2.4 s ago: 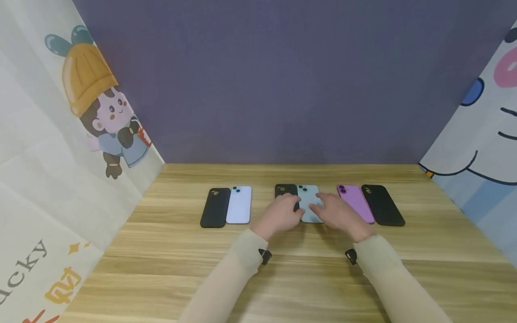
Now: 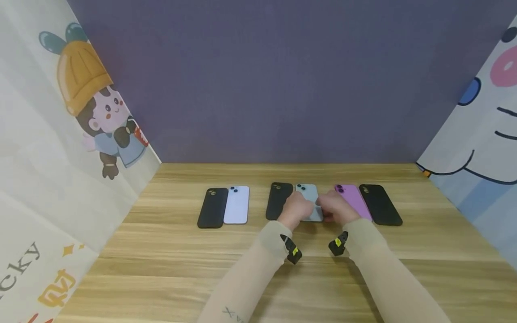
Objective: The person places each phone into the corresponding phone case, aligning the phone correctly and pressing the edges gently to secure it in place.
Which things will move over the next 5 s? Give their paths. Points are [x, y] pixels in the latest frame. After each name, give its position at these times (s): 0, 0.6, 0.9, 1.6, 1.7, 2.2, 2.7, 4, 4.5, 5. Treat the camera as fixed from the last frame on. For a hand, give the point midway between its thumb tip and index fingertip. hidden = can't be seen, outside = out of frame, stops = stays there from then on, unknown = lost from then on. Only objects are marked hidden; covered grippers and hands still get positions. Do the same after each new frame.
light blue phone: [309, 203] [310, 199] [313, 200] [313, 199] [312, 198] [305, 194] [288, 199] [249, 183] [244, 182] [244, 182]
left hand: [308, 206] [309, 204] [311, 208] [310, 206] [309, 205] [299, 197] [284, 188] [246, 166] [243, 163] [243, 163]
right hand: [321, 207] [322, 205] [321, 207] [321, 207] [321, 207] [314, 204] [303, 207] [288, 195] [280, 205] [278, 209]

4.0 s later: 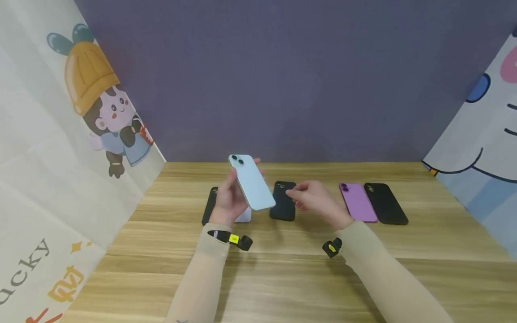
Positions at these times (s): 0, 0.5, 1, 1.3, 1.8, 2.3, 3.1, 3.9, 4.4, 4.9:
light blue phone: [252, 181] [248, 180] [248, 180] [250, 181] [252, 181] [252, 181] [255, 182] [259, 183] [261, 183] [263, 181]
black phone case: [284, 200] [282, 197] [283, 194] [283, 194] [286, 195] [290, 193] [294, 187] [296, 176] [294, 172] [299, 164]
right hand: [291, 193] [284, 204] [281, 208] [284, 208] [289, 199] [293, 197] [295, 185] [297, 174] [295, 171] [291, 170]

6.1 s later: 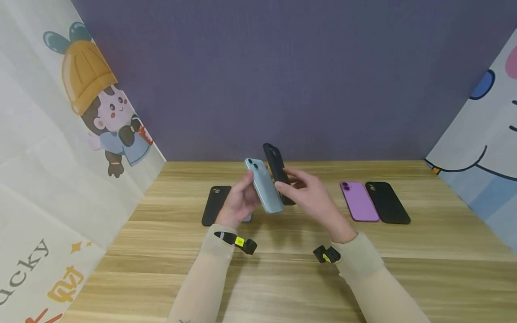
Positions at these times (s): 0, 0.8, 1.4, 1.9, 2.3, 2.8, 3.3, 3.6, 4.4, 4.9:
black phone case: [279, 174] [274, 178] [271, 181] [268, 183] [268, 184] [269, 184] [269, 184] [268, 184] [267, 182] [263, 179]
right hand: [281, 176] [276, 181] [273, 184] [272, 186] [272, 187] [272, 188] [271, 188] [274, 184] [283, 190] [281, 196]

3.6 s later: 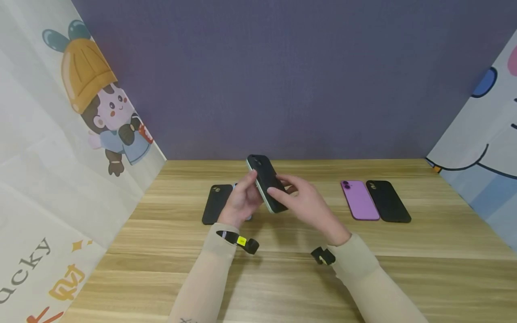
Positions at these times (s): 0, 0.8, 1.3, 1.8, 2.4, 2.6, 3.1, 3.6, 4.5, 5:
light blue phone: [262, 187] [258, 186] [254, 184] [253, 183] [252, 183] [253, 183] [254, 183] [254, 180] [268, 161] [270, 158]
black phone case: [268, 183] [267, 181] [264, 178] [263, 177] [263, 178] [263, 178] [264, 178] [265, 176] [282, 159] [285, 158]
left hand: [263, 167] [258, 166] [253, 164] [252, 165] [252, 165] [254, 165] [256, 167] [257, 164] [273, 174] [277, 182]
right hand: [274, 183] [284, 189] [282, 195] [282, 196] [281, 198] [281, 198] [281, 199] [280, 197] [292, 180] [294, 177]

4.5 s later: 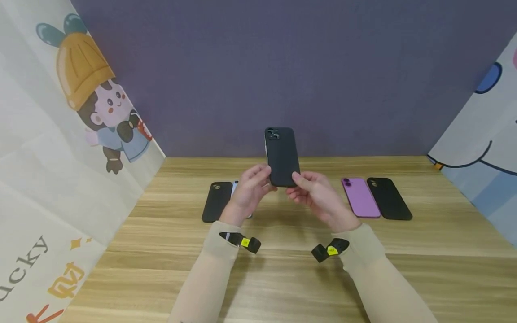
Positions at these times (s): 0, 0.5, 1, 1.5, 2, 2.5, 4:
black phone case: [283, 157] [286, 155] [286, 154] [286, 154] [286, 154] [284, 154] [290, 173]
left hand: [274, 172] [277, 180] [277, 179] [276, 180] [276, 179] [275, 179] [279, 181]
right hand: [293, 178] [295, 175] [295, 175] [295, 176] [296, 177] [295, 177] [304, 170]

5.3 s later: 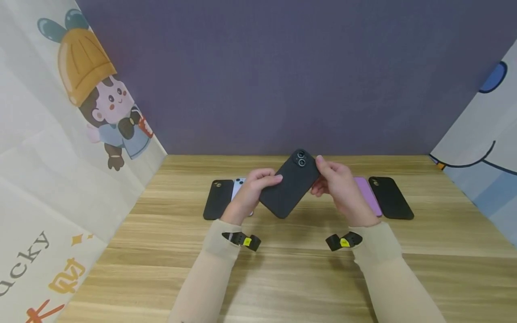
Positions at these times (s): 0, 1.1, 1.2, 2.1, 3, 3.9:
left hand: [277, 183] [276, 174] [276, 174] [280, 181] [270, 168] [267, 167]

